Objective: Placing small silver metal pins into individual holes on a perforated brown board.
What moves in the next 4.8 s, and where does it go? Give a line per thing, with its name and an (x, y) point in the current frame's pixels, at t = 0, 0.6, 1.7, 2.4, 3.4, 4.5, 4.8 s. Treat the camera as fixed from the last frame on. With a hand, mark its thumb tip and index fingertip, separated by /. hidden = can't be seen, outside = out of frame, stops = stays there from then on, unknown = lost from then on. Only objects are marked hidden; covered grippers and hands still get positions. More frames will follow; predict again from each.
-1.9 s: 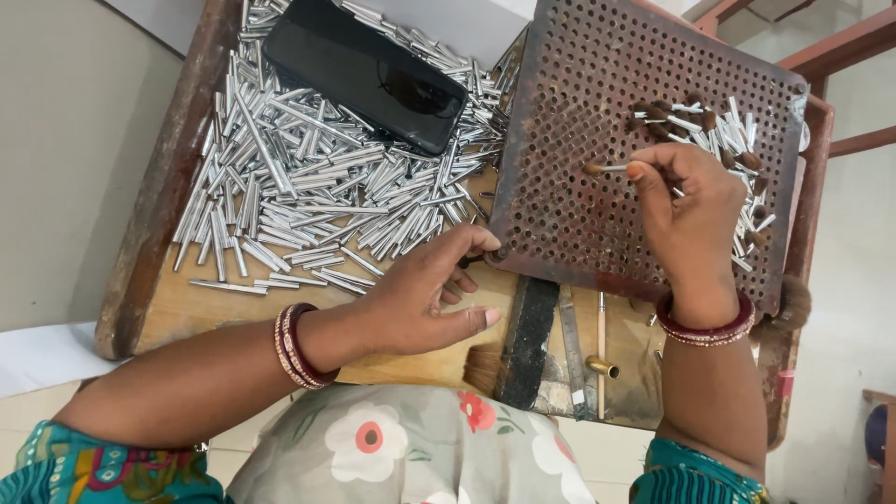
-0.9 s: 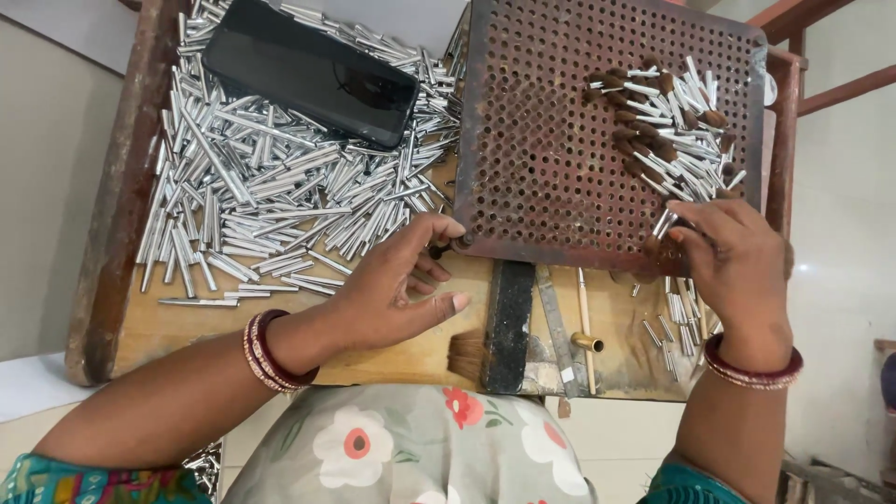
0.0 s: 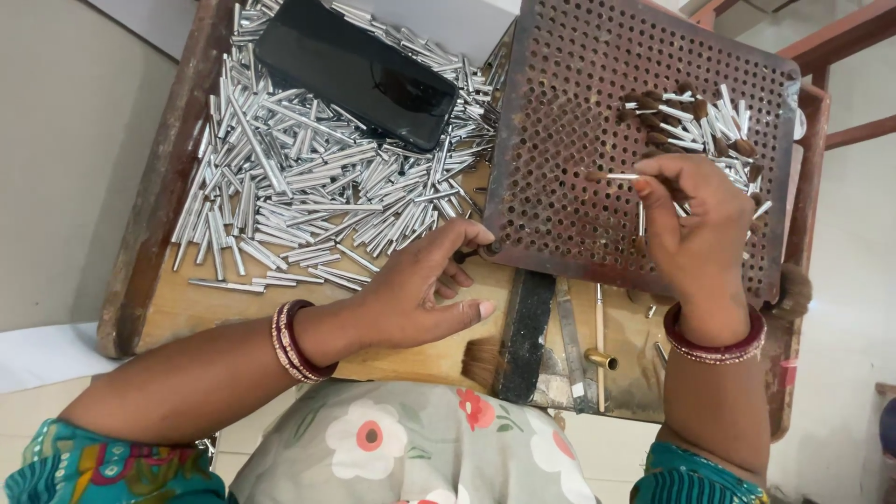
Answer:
silver pin with brown bristles: (641, 224) hidden (586, 189) hidden hidden hidden hidden
silver pin with brown bristles: hidden hidden hidden (689, 188) (612, 174) hidden hidden
right hand: (641, 172)/(651, 171) (572, 157)/(605, 156) (615, 188)/(617, 181) (700, 193)/(710, 177) (636, 173)/(645, 174) (680, 191)/(658, 171) (669, 221)/(677, 212)

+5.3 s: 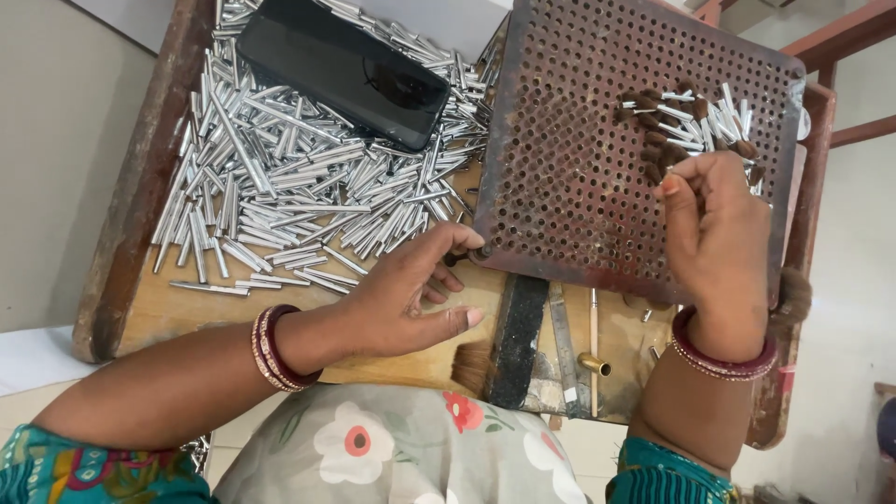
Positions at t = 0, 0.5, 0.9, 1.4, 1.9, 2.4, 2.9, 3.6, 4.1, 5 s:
silver pin with brown bristles: (658, 175) (601, 185) (583, 171) hidden hidden hidden hidden hidden hidden hidden
silver pin with brown bristles: hidden hidden hidden (659, 183) (641, 174) (586, 193) (581, 174) hidden hidden hidden
silver pin with brown bristles: hidden hidden hidden hidden (612, 208) (612, 208) (610, 201) (608, 191) (590, 195) hidden
right hand: (668, 180)/(681, 185) (623, 175)/(638, 181) (594, 160)/(645, 191) (666, 199)/(675, 189) (667, 181)/(667, 183) (601, 188)/(616, 192) (581, 177)/(628, 188) (630, 190)/(638, 189) (608, 188)/(640, 195) (703, 256)/(710, 261)

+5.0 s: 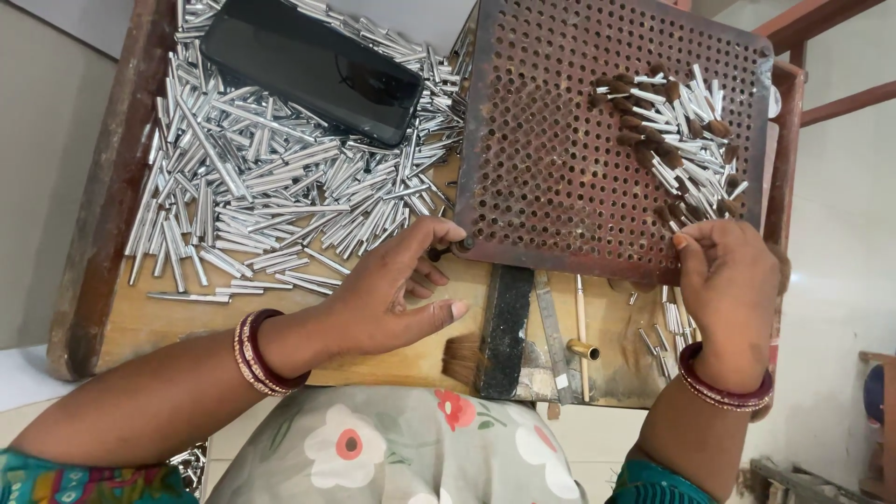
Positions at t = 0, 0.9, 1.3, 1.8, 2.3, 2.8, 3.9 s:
silver pin with brown bristles: hidden hidden (689, 221) (658, 204) (626, 200) (588, 197) hidden
right hand: (683, 237)/(690, 241) (557, 180)/(603, 174) (701, 231)/(727, 226) (667, 220)/(682, 210) (652, 199)/(659, 191) (609, 187)/(624, 187) (664, 195)/(664, 180)

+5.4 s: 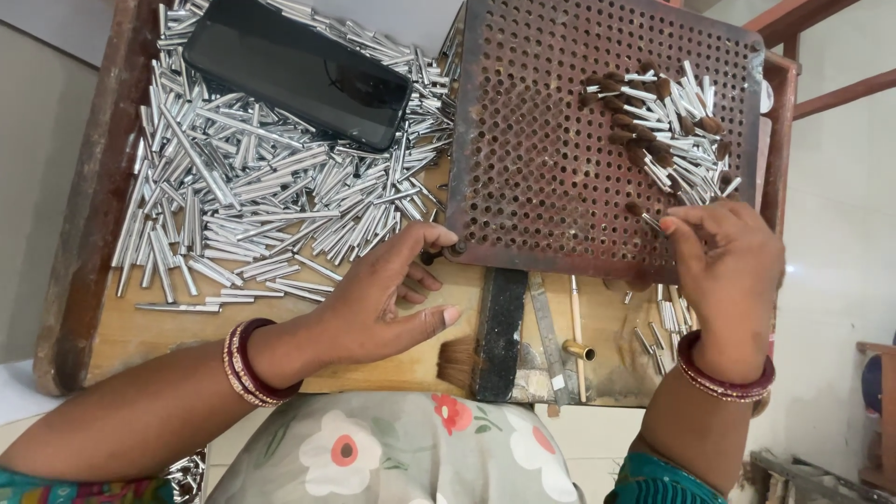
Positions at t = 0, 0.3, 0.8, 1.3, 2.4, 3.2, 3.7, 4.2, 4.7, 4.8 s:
silver pin with brown bristles: (645, 217) (661, 199) (607, 206) hidden hidden hidden hidden hidden hidden hidden
silver pin with brown bristles: hidden hidden hidden (676, 190) (618, 202) hidden hidden hidden hidden hidden
silver pin with brown bristles: hidden hidden hidden hidden hidden (647, 188) (643, 204) (628, 205) hidden hidden
right hand: (669, 220)/(677, 213) (673, 208)/(676, 211) (627, 196)/(644, 206) (687, 183)/(694, 177) (642, 202)/(652, 203) (654, 198)/(668, 195) (671, 197)/(674, 197) (638, 188)/(662, 202) (669, 256)/(678, 255) (675, 253)/(684, 256)

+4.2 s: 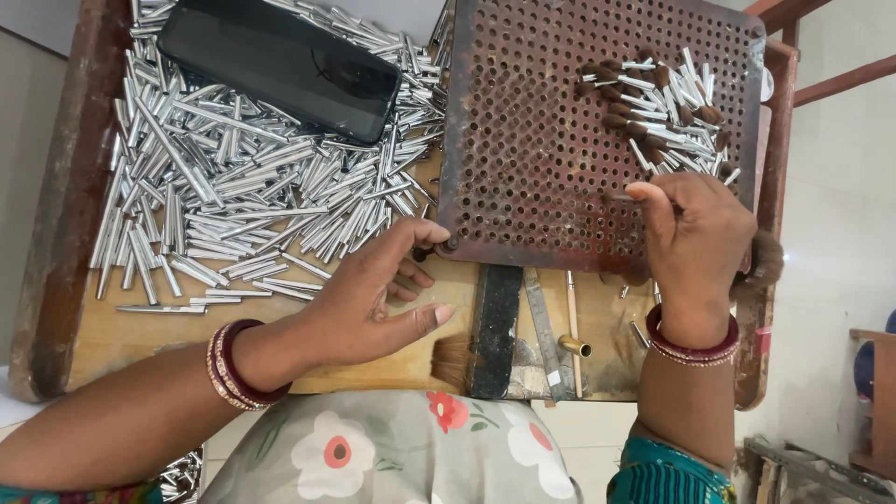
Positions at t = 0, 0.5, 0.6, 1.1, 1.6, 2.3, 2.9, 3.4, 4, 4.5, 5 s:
silver pin with brown bristles: (655, 232) (655, 226) (654, 227) (635, 210) (608, 208) hidden hidden hidden hidden hidden hidden
silver pin with brown bristles: hidden hidden hidden hidden hidden (666, 177) (616, 226) hidden hidden hidden hidden
silver pin with brown bristles: hidden hidden hidden hidden hidden hidden hidden (642, 168) (632, 245) (609, 246) (626, 240)
right hand: (631, 179)/(655, 194) (663, 249)/(672, 247) (668, 246)/(678, 248) (666, 212)/(670, 215) (634, 196)/(650, 212) (677, 189)/(681, 195) (642, 219)/(655, 233) (652, 180)/(669, 185) (644, 250)/(653, 239) (631, 243)/(644, 228) (651, 244)/(663, 247)

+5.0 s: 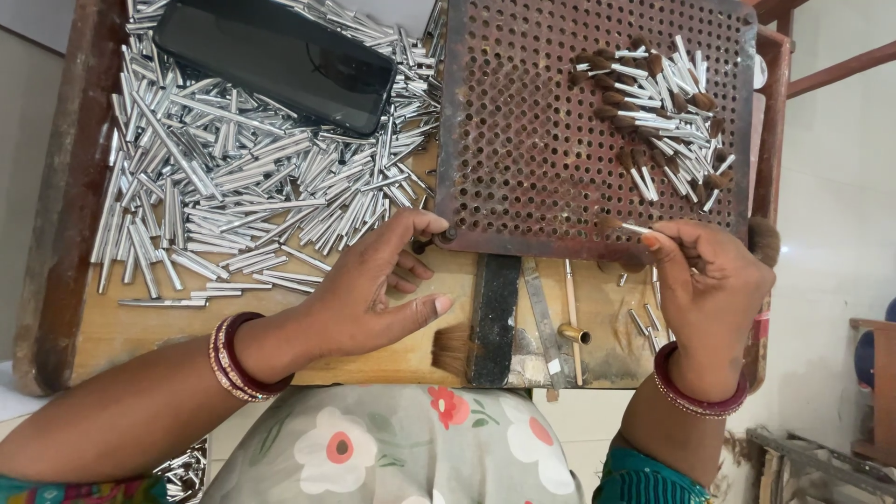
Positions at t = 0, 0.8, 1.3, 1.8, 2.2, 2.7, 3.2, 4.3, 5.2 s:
silver pin with brown bristles: (626, 227) (594, 218) (611, 189) (624, 169) (616, 197) (599, 203) hidden hidden hidden
silver pin with brown bristles: (636, 178) (636, 178) (636, 178) (636, 178) (636, 178) (636, 178) (630, 179) (597, 218) hidden
left hand: (447, 305)/(441, 231) (446, 306)/(441, 229) (436, 291)/(446, 227) (436, 286)/(442, 232) (435, 284)/(438, 231) (433, 276)/(417, 207) (434, 280)/(420, 213) (430, 265)/(422, 246) (427, 265)/(420, 245)
right hand: (651, 230)/(663, 233) (612, 205)/(626, 226) (644, 210)/(651, 214) (630, 179)/(639, 146) (646, 203)/(648, 188) (621, 188)/(631, 203) (642, 197)/(650, 191) (613, 201)/(638, 223) (626, 220)/(641, 218)

